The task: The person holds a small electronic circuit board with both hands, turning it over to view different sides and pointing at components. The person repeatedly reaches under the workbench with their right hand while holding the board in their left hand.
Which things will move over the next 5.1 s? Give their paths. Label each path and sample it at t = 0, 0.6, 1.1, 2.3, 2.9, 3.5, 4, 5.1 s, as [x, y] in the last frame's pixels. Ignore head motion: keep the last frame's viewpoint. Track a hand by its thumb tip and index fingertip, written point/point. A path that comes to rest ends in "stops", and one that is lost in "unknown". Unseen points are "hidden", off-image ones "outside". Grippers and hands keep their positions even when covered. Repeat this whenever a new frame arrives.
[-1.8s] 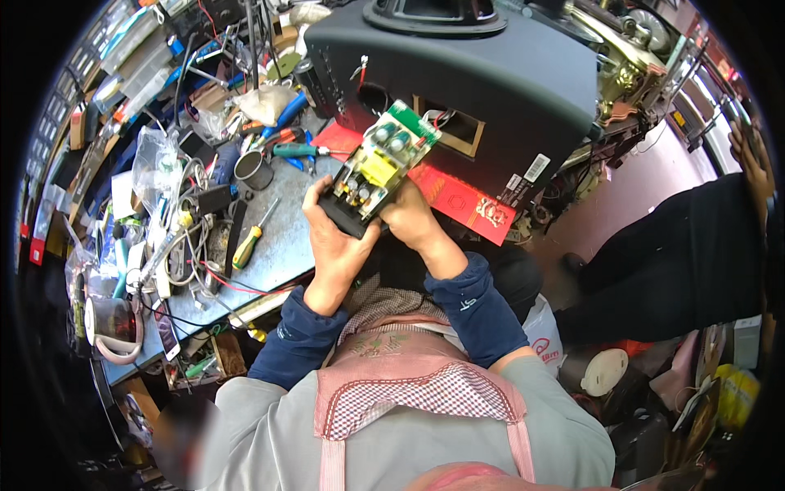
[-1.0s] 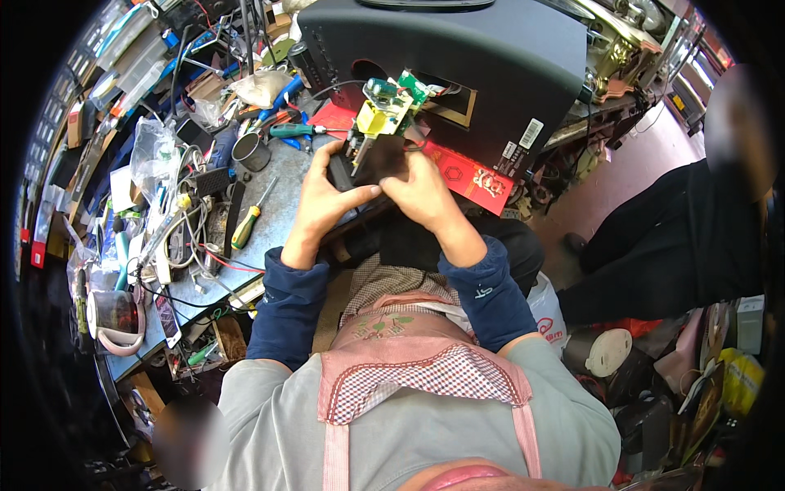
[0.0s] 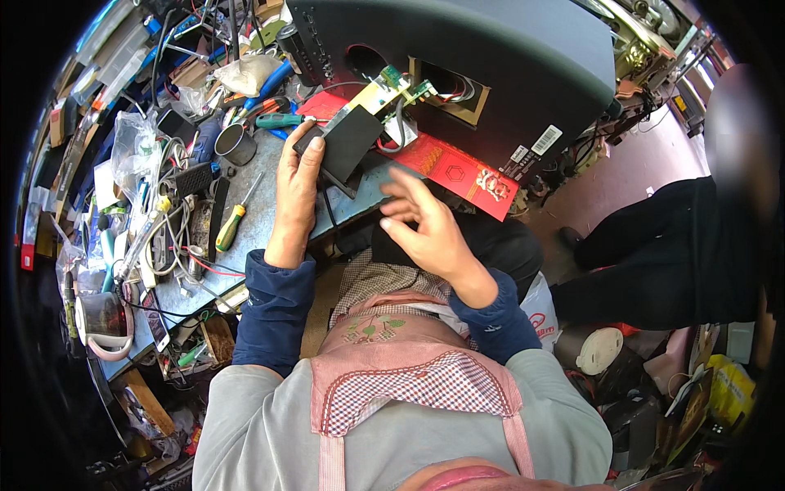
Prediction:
circuit board module with black bracket: [359, 130] [353, 124] [372, 129] [377, 135] stops
left hand: [315, 138]/[317, 122] [308, 118]/[326, 116] [320, 152]/[343, 123] [339, 173]/[327, 112] stops
right hand: [385, 223]/[393, 170] [436, 225]/[436, 190] [423, 221]/[427, 211] [399, 225]/[406, 202] stops

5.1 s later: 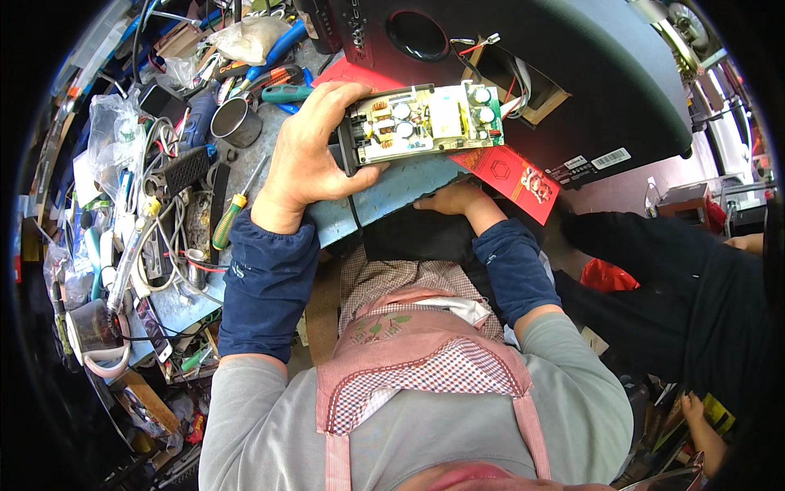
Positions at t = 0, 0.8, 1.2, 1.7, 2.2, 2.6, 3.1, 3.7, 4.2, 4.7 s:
circuit board module with black bracket: [422, 123] [415, 125] [412, 121] [413, 118] [405, 111] [413, 110] [417, 113] [415, 122] [407, 117] [368, 128]
left hand: [373, 160]/[368, 89] [358, 158]/[349, 87] [358, 159]/[348, 89] [361, 159]/[347, 79] [358, 158]/[342, 73] [368, 156]/[337, 53] [370, 174]/[346, 63] [364, 175]/[344, 86] [360, 165]/[333, 85] [334, 186]/[319, 128]
right hand: [415, 206]/[419, 178] [404, 208]/[417, 199] [404, 203]/[417, 190] [410, 206]/[412, 183] [409, 208]/[413, 179] [415, 210]/[421, 184] [414, 205]/[418, 175] [414, 206]/[416, 179] [410, 202]/[424, 188] [404, 201]/[419, 189]

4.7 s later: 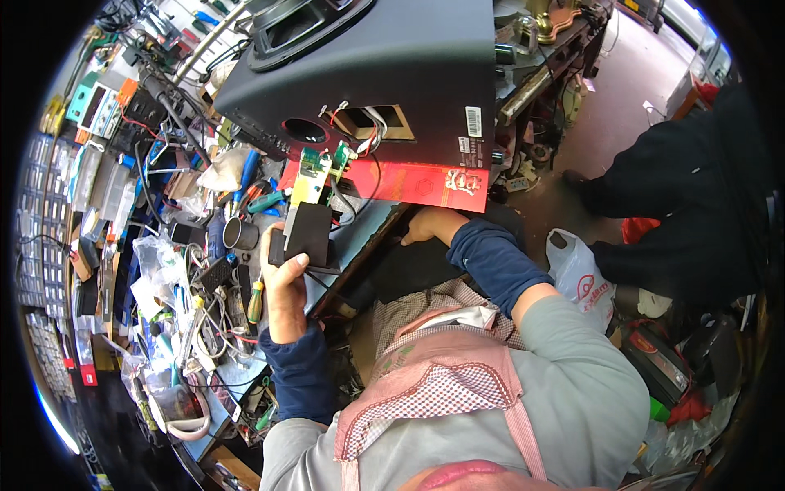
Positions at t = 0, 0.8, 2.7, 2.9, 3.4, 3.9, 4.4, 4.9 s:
circuit board module with black bracket: [313, 209] [321, 223] [317, 207] stops
left hand: [301, 258]/[285, 222] [270, 252]/[310, 248] [278, 246]/[264, 217] [277, 246]/[263, 217] [275, 249]/[262, 218] [275, 250]/[263, 220] stops

